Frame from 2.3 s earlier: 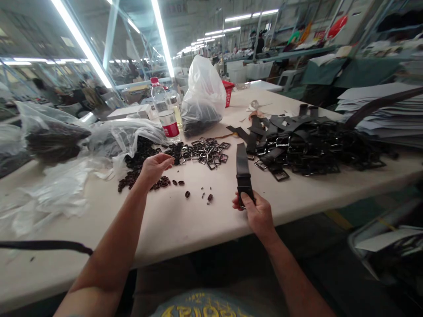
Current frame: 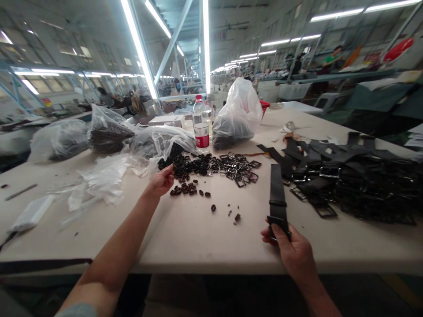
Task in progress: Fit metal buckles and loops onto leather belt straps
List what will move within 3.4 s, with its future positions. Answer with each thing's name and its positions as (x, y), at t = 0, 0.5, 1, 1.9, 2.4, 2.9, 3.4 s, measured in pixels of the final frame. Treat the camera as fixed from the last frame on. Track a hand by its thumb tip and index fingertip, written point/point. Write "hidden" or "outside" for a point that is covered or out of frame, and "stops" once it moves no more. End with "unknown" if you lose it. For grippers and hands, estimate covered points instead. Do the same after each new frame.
black leather strap with buckle: (278, 203) (264, 202) (258, 207) (255, 215) (265, 214) (264, 214) (247, 216)
small dark belt loop: (172, 167) (216, 188) (247, 224) (251, 239) (259, 243) (260, 233) hidden
left hand: (174, 167)/(173, 170) (214, 187)/(212, 188) (242, 225)/(239, 228) (259, 245)/(262, 241) (249, 245)/(262, 239) (257, 240)/(255, 223) (244, 204)/(255, 212)
right hand: (273, 224)/(268, 227) (256, 225)/(253, 232) (248, 230)/(248, 232) (249, 246)/(245, 246) (257, 251)/(250, 244) (263, 241)/(248, 241) (254, 249)/(250, 259)

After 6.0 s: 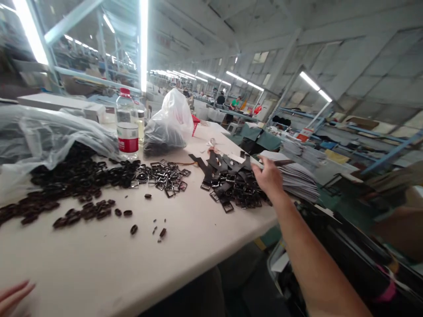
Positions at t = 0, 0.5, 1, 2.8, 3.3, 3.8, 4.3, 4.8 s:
right hand: (252, 165)/(258, 157) (220, 218)/(223, 205) (225, 222)/(226, 211) unknown

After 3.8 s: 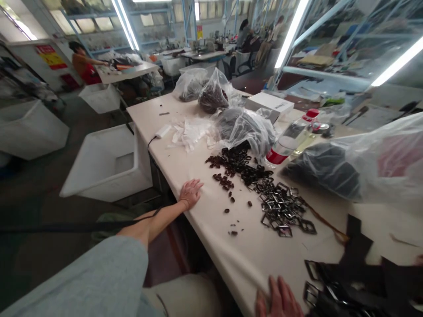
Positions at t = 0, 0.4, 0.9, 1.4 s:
left hand: (199, 193)/(203, 184) (199, 192)/(202, 184) (197, 192)/(200, 186) (157, 241)/(160, 227)

